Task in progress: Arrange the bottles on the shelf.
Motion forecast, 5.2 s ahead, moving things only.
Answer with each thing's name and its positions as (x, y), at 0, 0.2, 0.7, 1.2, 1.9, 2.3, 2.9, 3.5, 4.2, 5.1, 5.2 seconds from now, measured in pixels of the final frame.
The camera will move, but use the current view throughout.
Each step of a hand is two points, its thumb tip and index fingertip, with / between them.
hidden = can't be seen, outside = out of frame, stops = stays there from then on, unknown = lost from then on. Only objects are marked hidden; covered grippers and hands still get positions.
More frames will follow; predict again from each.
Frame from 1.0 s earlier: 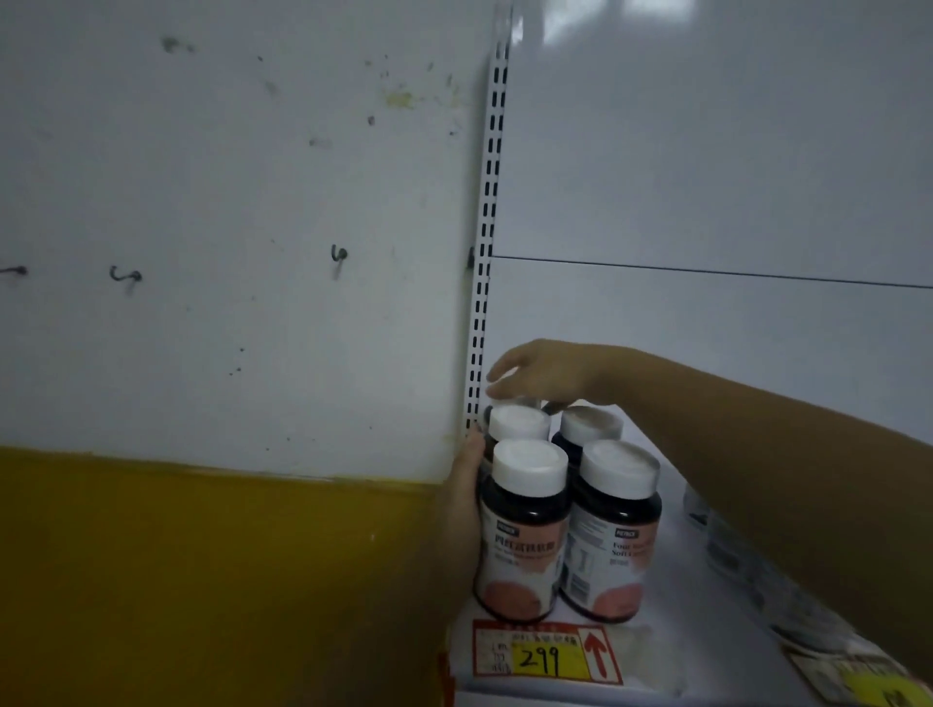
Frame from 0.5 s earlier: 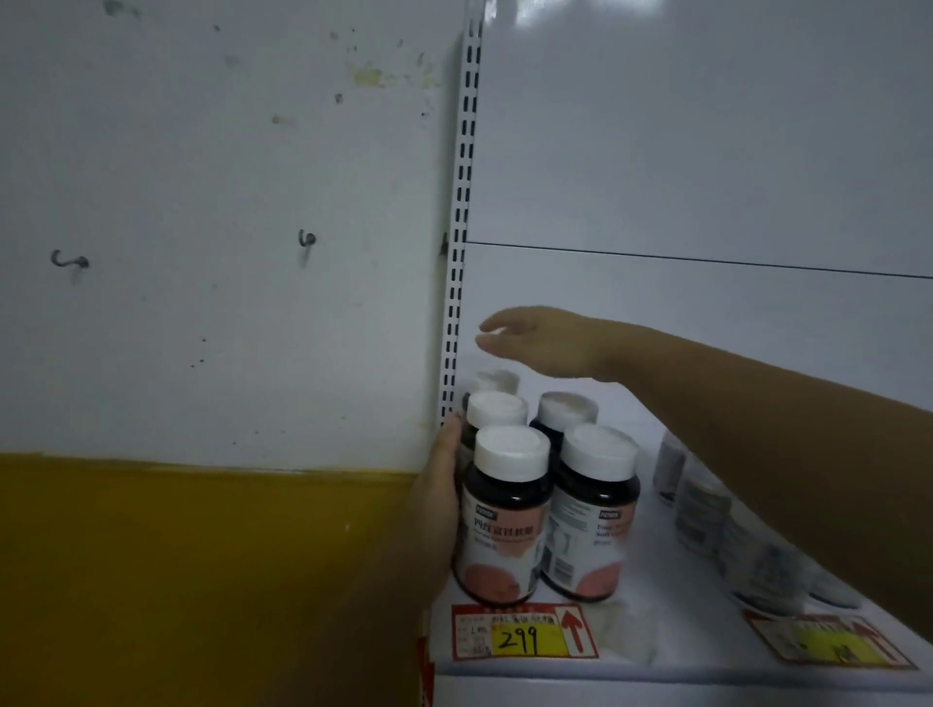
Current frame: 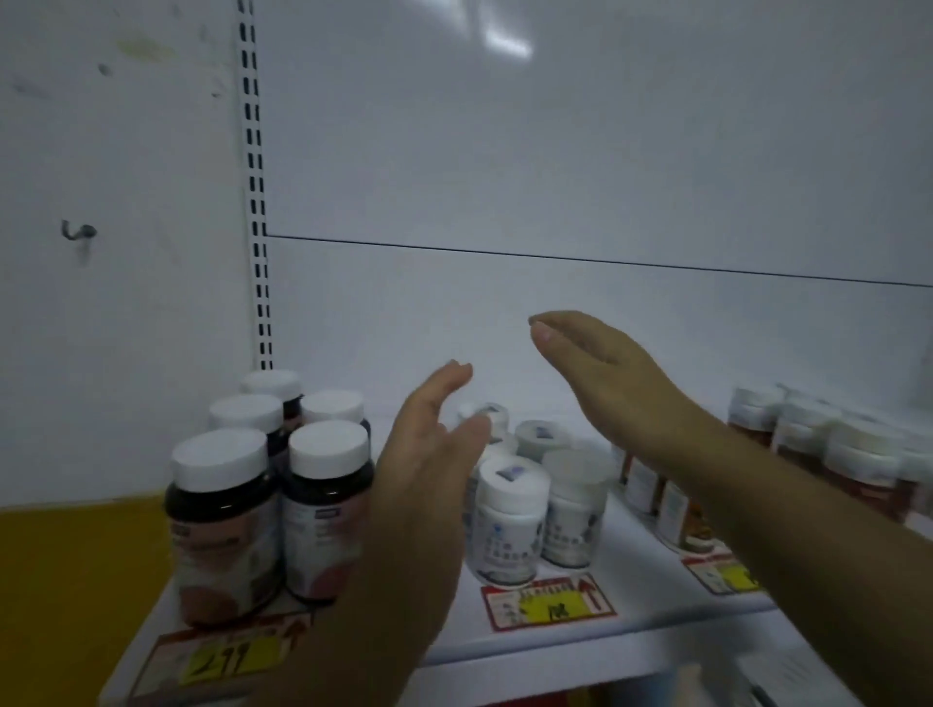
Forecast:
left hand: (481, 410)/(474, 357) (544, 456)/(484, 389) (551, 514)/(530, 443) (549, 477)/(483, 402) (490, 437)/(484, 406) (444, 410)/(417, 350) (739, 504)/(674, 415) (708, 500)/(682, 429) (638, 421)/(616, 430) (924, 385)/(877, 334) (847, 387)/(794, 355)
right hand: (533, 320)/(518, 313) (591, 399)/(560, 378) (582, 439)/(541, 427) (614, 429)/(579, 424) (466, 406)/(466, 412) (628, 335)/(615, 342) (769, 434)/(703, 418) (736, 440)/(695, 423) (633, 411)/(624, 418) (927, 330)/(883, 325) (921, 358)/(874, 350)

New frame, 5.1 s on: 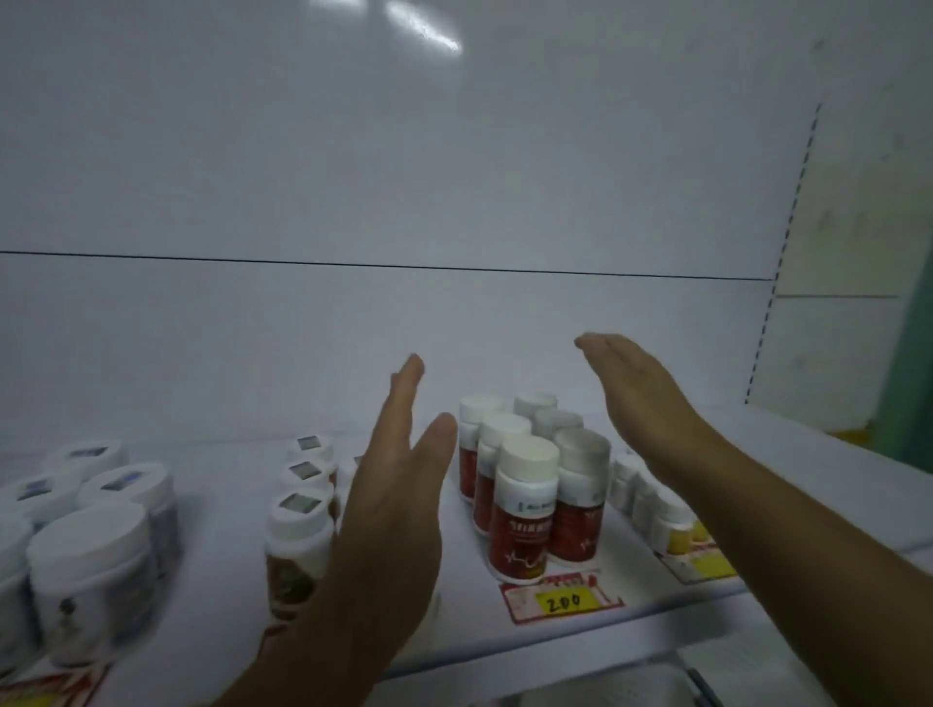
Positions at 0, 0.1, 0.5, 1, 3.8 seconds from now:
bunch of white bottles with red labels: (531, 484) (531, 484) (530, 486) (533, 486) (555, 485)
bunch of small bottles with yellow labels: (659, 510) (659, 510) (659, 510) (659, 510) (671, 492)
left hand: (454, 406)/(425, 343) (466, 404)/(442, 366) (517, 441)/(482, 408) (570, 482)/(519, 414) (696, 516)/(626, 436)
right hand: (587, 331)/(575, 326) (597, 363)/(581, 353) (591, 430)/(560, 433) (609, 443)/(551, 425) (680, 438)/(643, 440)

